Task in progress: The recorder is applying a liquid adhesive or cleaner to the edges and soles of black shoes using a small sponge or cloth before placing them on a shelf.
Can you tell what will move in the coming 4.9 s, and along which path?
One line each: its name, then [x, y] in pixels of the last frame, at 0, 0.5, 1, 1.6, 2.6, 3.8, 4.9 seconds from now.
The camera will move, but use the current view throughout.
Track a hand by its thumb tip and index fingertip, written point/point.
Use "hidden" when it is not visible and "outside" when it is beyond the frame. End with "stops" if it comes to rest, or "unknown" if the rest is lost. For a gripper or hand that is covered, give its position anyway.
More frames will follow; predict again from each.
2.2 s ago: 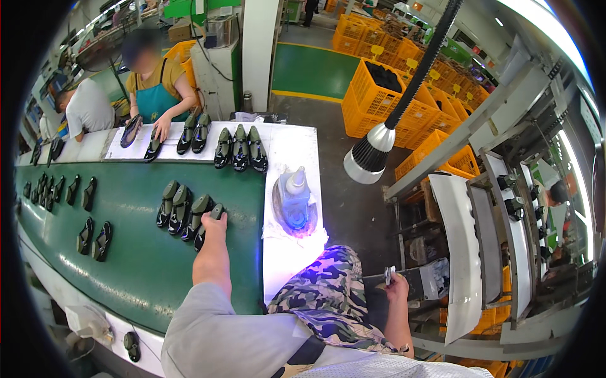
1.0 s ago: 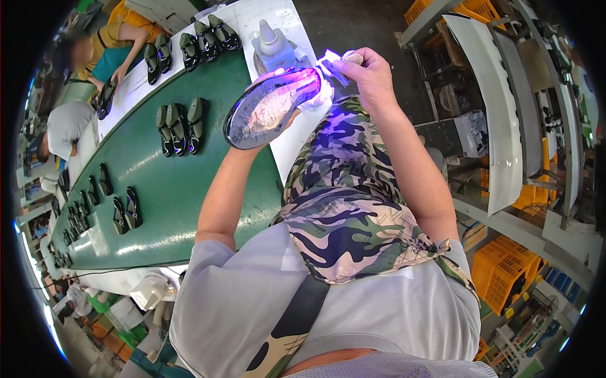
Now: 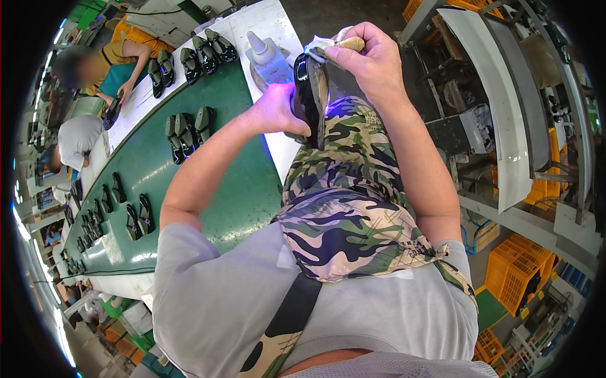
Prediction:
glossy black shoe on green last: [310, 99] [303, 107] [305, 98] [313, 90] [530, 13] hidden hidden
small brush with white cloth: [331, 46] [331, 66] [337, 106] [370, 101] [423, 121] [420, 128] [424, 135]
left hand: [307, 129]/[309, 101] [304, 126]/[315, 103] [305, 93]/[312, 84] [302, 79]/[316, 69] unknown
right hand: [330, 50]/[340, 45] [331, 70]/[343, 67] [338, 112]/[347, 105] [370, 107]/[379, 105] [427, 121]/[428, 125] [425, 127]/[426, 127] [430, 136]/[433, 135]

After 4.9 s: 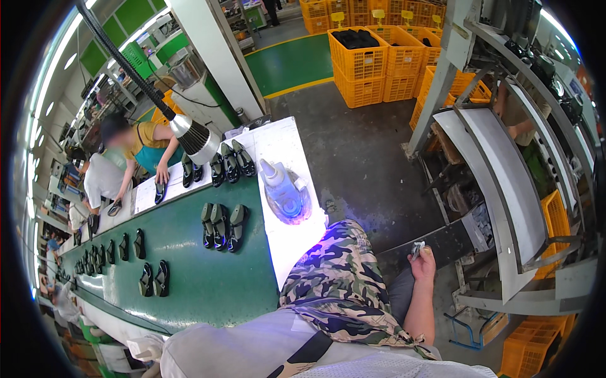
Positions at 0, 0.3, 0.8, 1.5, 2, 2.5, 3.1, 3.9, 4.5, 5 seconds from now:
glossy black shoe on green last: [236, 228] [236, 228] [236, 228] [236, 228] [241, 228] [244, 239] [296, 255] [328, 245] [326, 251] [329, 239]
small brush with white cloth: [417, 249] [417, 251] [421, 250] [423, 249] [424, 250] [369, 207] [349, 208] [351, 220] [362, 203] [349, 232]
left hand: [270, 256]/[270, 256] [267, 245]/[268, 246] [273, 326]/[276, 327] [239, 226]/[255, 233] [247, 222]/[253, 221] [259, 235]/[263, 225] [310, 241]/[309, 227] [325, 243]/[334, 221] [320, 264]/[341, 234] [325, 228]/[335, 223]
right hand: [422, 250]/[425, 248] [423, 252]/[424, 250] [426, 248]/[427, 246] [429, 248]/[428, 245] [430, 246]/[428, 245] [373, 206]/[375, 203] [348, 211]/[355, 207] [351, 223]/[357, 217] [361, 207]/[370, 203] [350, 237]/[358, 233]

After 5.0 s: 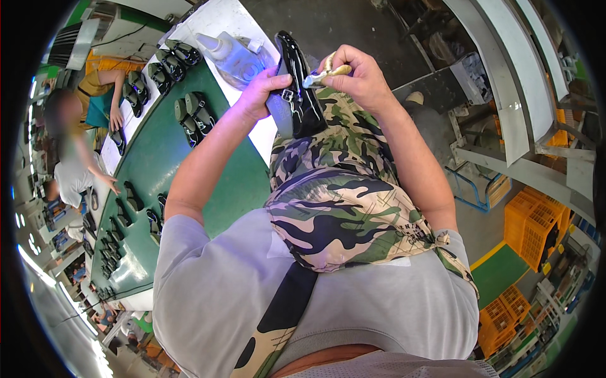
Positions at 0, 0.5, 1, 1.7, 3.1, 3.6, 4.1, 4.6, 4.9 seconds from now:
glossy black shoe on green last: [296, 87] [294, 77] [321, 50] hidden outside stops
glossy black shoe on green last: [201, 112] [201, 112] [201, 112] [201, 112] [201, 112] [201, 112] [211, 109] [203, 180] [204, 180]
glossy black shoe on green last: [187, 121] [187, 121] [187, 121] [187, 121] [187, 121] [187, 121] [187, 124] [179, 135] [179, 135]
small brush with white cloth: [325, 75] [354, 79] [373, 74] [394, 91] [401, 90] [414, 92] [414, 77] [381, 56] [332, 51]
left hand: [291, 79]/[304, 71] [277, 63]/[287, 55] [322, 60]/[306, 30] unknown
right hand: [328, 81]/[337, 73] [355, 84]/[365, 81] [369, 77]/[379, 75] [396, 89]/[399, 93] [407, 88]/[407, 88] [420, 88]/[417, 87] [421, 73]/[419, 74] [383, 52]/[380, 50] [336, 45]/[339, 45]

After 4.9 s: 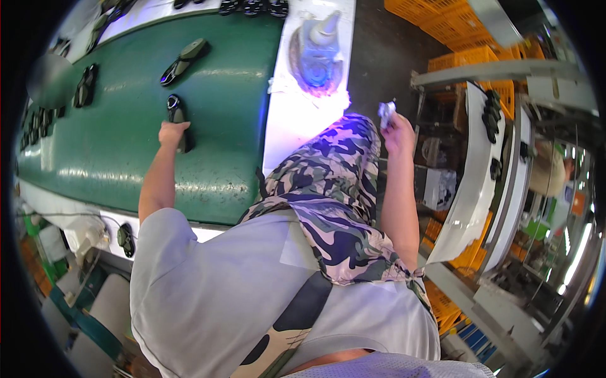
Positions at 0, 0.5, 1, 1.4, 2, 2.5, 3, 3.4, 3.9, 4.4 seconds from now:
glossy black shoe on green last: [177, 121] [243, 100] [390, 131] [392, 155] [379, 126] [362, 131] [370, 131] [368, 120] [367, 115] [385, 115]
small brush with white cloth: [386, 113] [394, 115] [410, 121] [402, 116] [410, 111] [377, 101] [369, 97] [369, 124] [386, 126] [389, 132]
left hand: [190, 125]/[175, 122] [226, 105]/[238, 92] [366, 124]/[381, 99] [365, 125]/[383, 106] [339, 138]/[351, 112] [324, 142]/[342, 125] [329, 128]/[349, 112] [330, 109]/[341, 97] [324, 102]/[339, 83] [343, 112]/[349, 83]
right hand: [394, 113]/[393, 114] [405, 117]/[403, 119] [410, 120]/[416, 122] [402, 116]/[408, 115] [406, 112]/[415, 113] [379, 107]/[388, 105] [370, 102]/[379, 98] [370, 128]/[378, 122] [384, 132]/[392, 133] [390, 131]/[395, 132]

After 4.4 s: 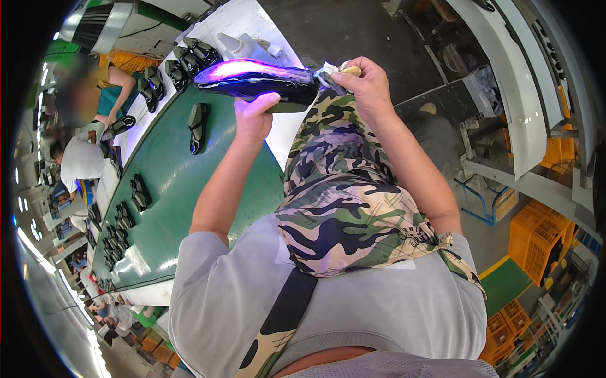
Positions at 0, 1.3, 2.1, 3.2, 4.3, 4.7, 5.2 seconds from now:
glossy black shoe on green last: [197, 128] [197, 128] [197, 128] [219, 152] [227, 134] [201, 119] [219, 129]
small brush with white cloth: [335, 76] [405, 92] [413, 99] [282, 68] [284, 66] [288, 63] [243, 53]
right hand: [334, 74]/[341, 71] [407, 89]/[410, 94] [416, 93]/[416, 95] [284, 67]/[285, 65] [287, 65]/[290, 62] [292, 59]/[295, 56] [245, 52]/[252, 45]

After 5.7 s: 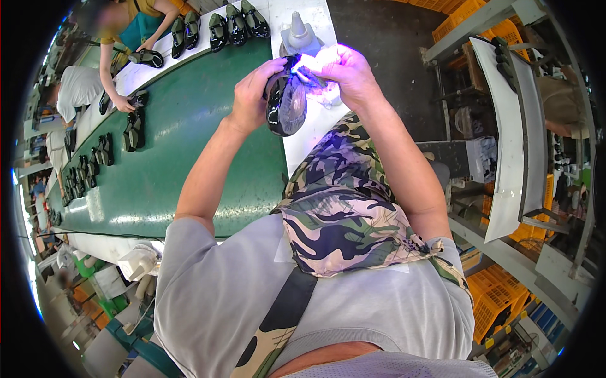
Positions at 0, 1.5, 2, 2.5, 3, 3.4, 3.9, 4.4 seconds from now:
glossy black shoe on green last: [286, 97] [299, 119] [293, 119] [291, 113] [290, 112] [289, 103] [297, 91] [368, 61]
small brush with white cloth: [314, 65] [331, 60] [319, 83] [317, 110] [332, 114] [334, 96] [357, 99] [419, 129]
left hand: [286, 87]/[282, 67] [295, 136]/[305, 114] [291, 119]/[304, 114] [283, 100]/[296, 102] [277, 94]/[294, 95] [267, 87]/[295, 88] [283, 84]/[291, 71] [366, 46]/[375, 47]
right hand: [316, 68]/[319, 61] [337, 61]/[344, 59] [322, 84]/[334, 82] [319, 112]/[327, 106] [337, 116]/[346, 111] [336, 95]/[344, 92] [359, 96]/[365, 96] [424, 131]/[422, 133]

